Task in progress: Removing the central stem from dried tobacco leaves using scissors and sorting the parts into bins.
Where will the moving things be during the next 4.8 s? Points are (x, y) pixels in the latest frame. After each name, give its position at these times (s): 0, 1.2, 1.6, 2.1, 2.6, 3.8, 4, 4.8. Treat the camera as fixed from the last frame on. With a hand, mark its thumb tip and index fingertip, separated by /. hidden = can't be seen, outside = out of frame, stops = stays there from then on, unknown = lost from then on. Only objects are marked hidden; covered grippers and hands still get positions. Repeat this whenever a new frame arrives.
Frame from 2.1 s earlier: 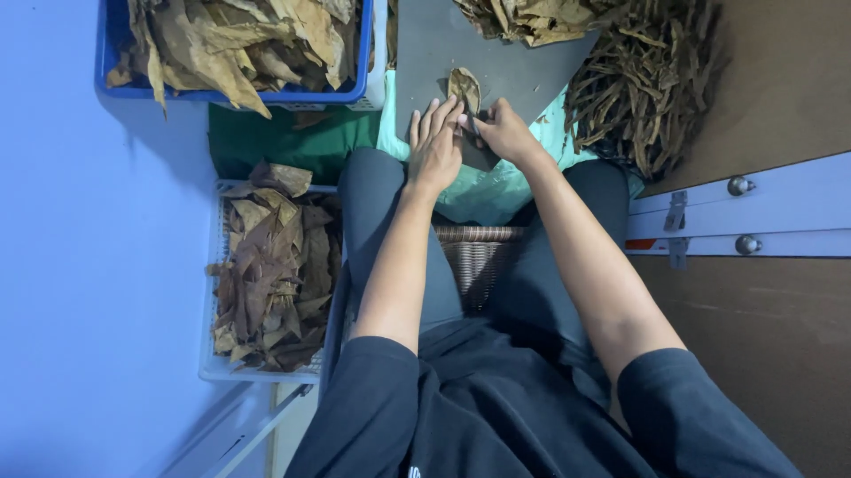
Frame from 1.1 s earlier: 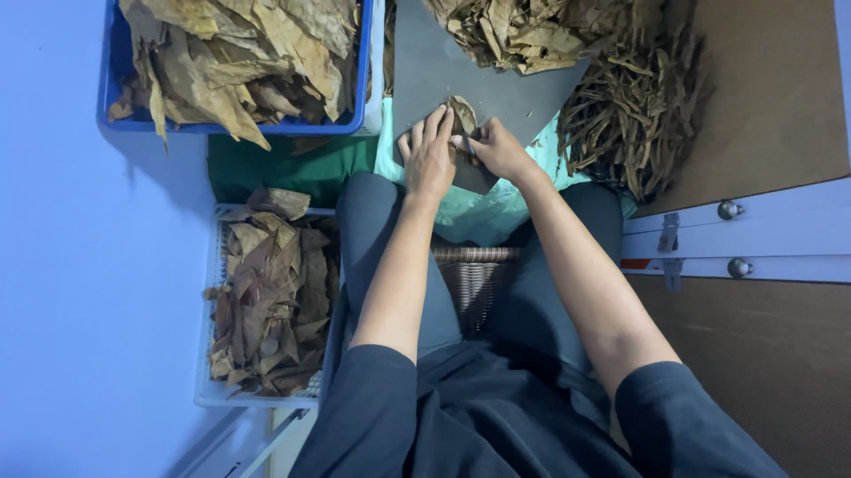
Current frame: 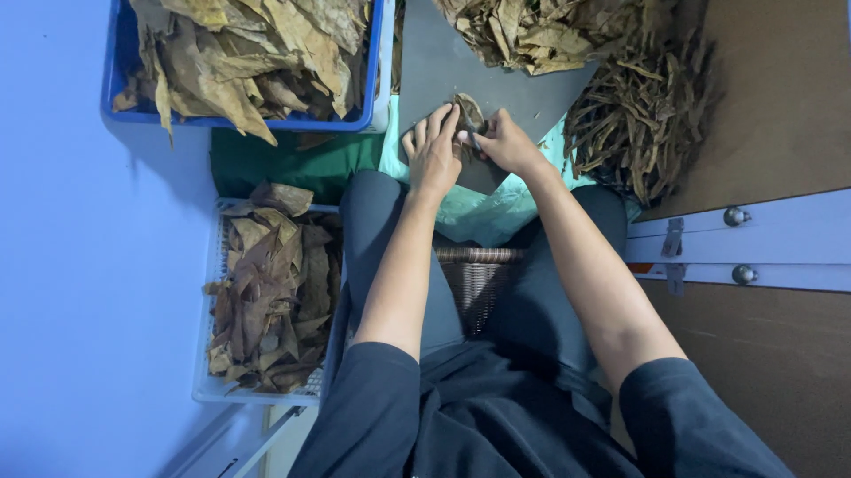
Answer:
black-handled scissors: (472, 137) (471, 127) (475, 120) (491, 136) (483, 136) (508, 149) (521, 164) (496, 194)
left hand: (458, 141)/(455, 108) (458, 138)/(458, 109) (459, 137)/(459, 108) (459, 135)/(459, 107) (464, 133)/(455, 106) (462, 124)/(455, 141) (470, 123)/(463, 135) (472, 124)/(469, 137)
right hand: (467, 136)/(486, 132) (467, 128)/(484, 122) (475, 128)/(491, 118) (489, 153)/(500, 136) (468, 149)/(474, 147) (503, 163)/(517, 151) (513, 181)/(521, 167) (490, 201)/(492, 195)

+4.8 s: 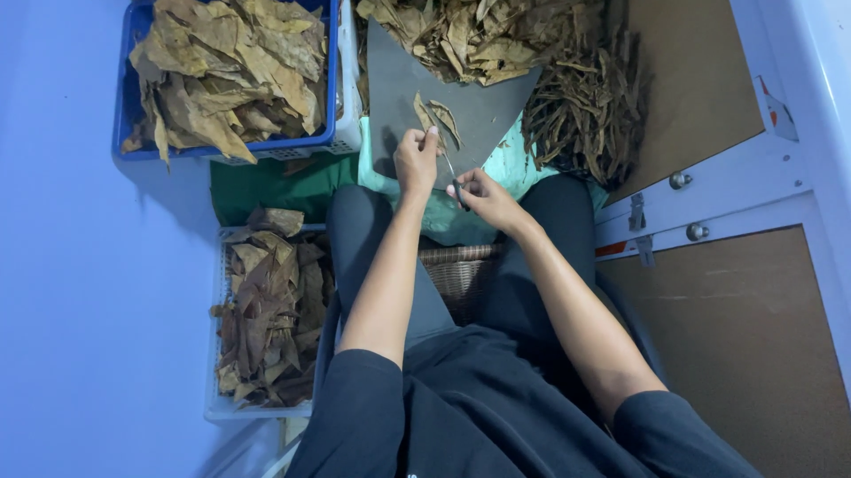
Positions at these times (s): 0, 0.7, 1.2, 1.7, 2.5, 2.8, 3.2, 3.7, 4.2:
small narrow tobacco leaf with stem: (424, 116) (423, 119) (432, 120) (434, 123) (435, 124) (438, 124) (442, 128) stops
left hand: (431, 129)/(432, 141) (431, 133)/(432, 146) (436, 136)/(438, 149) (436, 142)/(436, 153) (442, 144)/(439, 156) (443, 146)/(440, 158) (446, 147)/(441, 159) (448, 149)/(444, 149) (445, 157)/(446, 166)
right hand: (452, 192)/(455, 188) (452, 191)/(456, 185) (453, 189)/(460, 183) (453, 188)/(459, 184) (454, 188)/(461, 183) (453, 181)/(460, 179) (455, 180)/(460, 177) (455, 181)/(464, 164) (455, 181)/(457, 176)

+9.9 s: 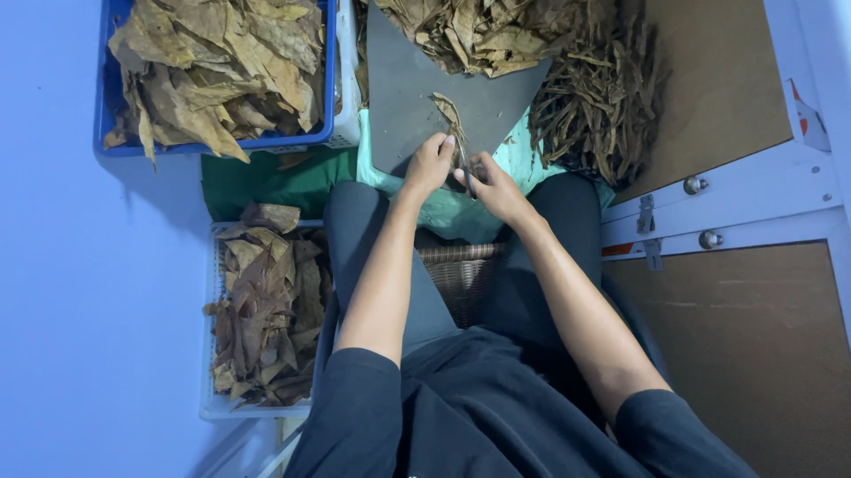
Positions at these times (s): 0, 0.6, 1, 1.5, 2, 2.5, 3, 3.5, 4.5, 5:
black-handled scissors: (467, 171) (464, 172) (464, 171) (465, 170) (465, 170) (458, 161) (450, 155) (433, 130) (436, 148) (436, 148)
small narrow tobacco leaf with stem: (456, 138) (455, 139) (455, 140) (456, 140) (456, 147) (446, 151) (434, 141) (400, 117) (424, 92) outside
curved strip of tobacco leaf: (447, 108) (447, 108) (447, 108) (447, 108) (447, 108) (447, 108) (447, 108) (447, 108) (452, 72) outside
left hand: (452, 139)/(451, 150) (451, 139)/(451, 147) (450, 140)/(451, 149) (451, 142)/(452, 153) (453, 143)/(453, 159) (447, 139)/(448, 155) (435, 141)/(440, 150) (399, 122)/(404, 140) (416, 71)/(414, 73) outside
right hand: (455, 175)/(463, 171) (453, 176)/(460, 172) (454, 173)/(458, 172) (455, 171)/(459, 168) (453, 171)/(458, 167) (445, 161)/(451, 159) (437, 157)/(442, 148) (435, 151)/(442, 131) (457, 108)/(467, 108) (245, 19)/(259, 11)

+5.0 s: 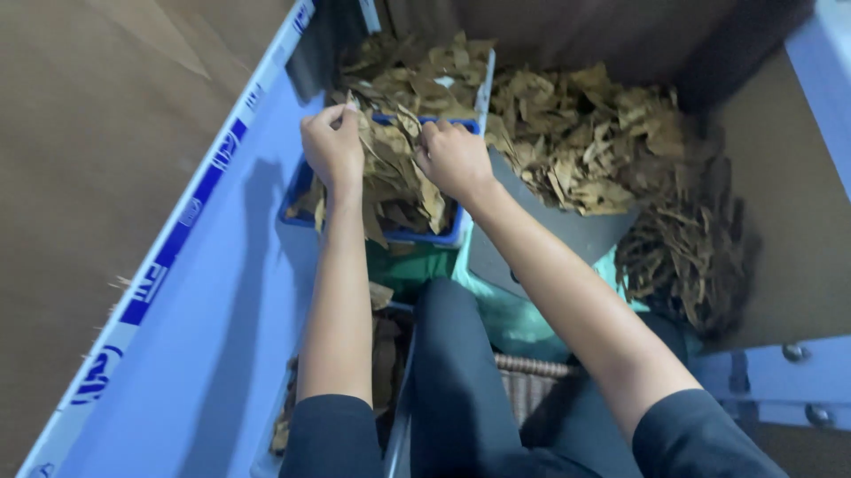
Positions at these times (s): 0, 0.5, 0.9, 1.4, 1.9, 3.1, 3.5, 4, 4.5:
broad tan tobacco leaf: hidden hidden hidden hidden hidden hidden (459, 93) (461, 79) (525, 43)
left hand: (353, 109)/(350, 108) (390, 118)/(388, 102) (534, 245)/(541, 235) (536, 275)/(533, 260) (534, 272)/(536, 258) (477, 64)/(475, 56) (446, 103)/(444, 82) (428, 84)/(425, 60) (521, 87)/(513, 46)
right hand: (420, 150)/(431, 147) (501, 170)/(506, 173) (536, 275)/(544, 264) (543, 269)/(547, 266) (715, 248)/(718, 244) (508, 114)/(513, 114) (467, 114)/(480, 108) (492, 66)/(497, 74) (577, 68)/(580, 71)

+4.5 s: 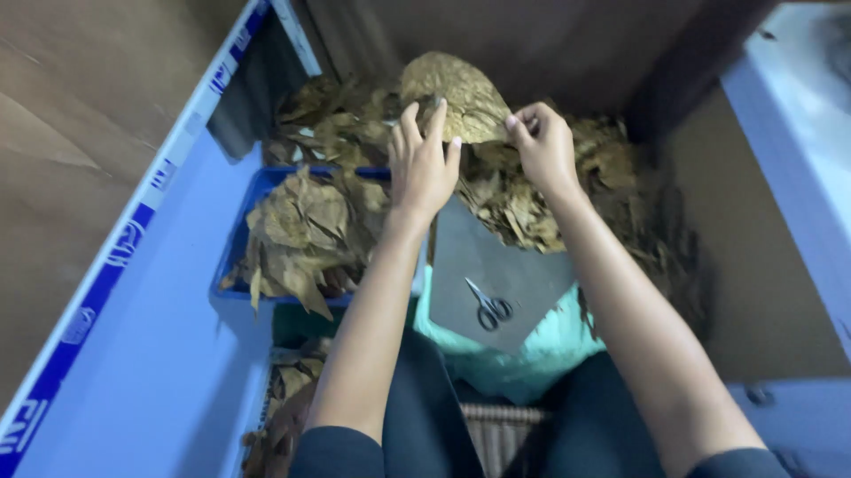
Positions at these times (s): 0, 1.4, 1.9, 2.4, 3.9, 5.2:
black-handled scissors: (488, 307) (488, 307) (494, 314) (535, 329) (534, 327) (528, 320)
broad tan tobacco leaf: (455, 100) (489, 285) (487, 285) stops
left hand: (456, 143)/(443, 102) (494, 312)/(486, 288) (487, 312)/(484, 288) (487, 313)/(478, 287) stops
right hand: (512, 120)/(516, 121) (512, 313)/(508, 305) (490, 324)/(502, 309) (534, 344)/(543, 328) (527, 316)/(540, 327) (521, 312)/(534, 320)

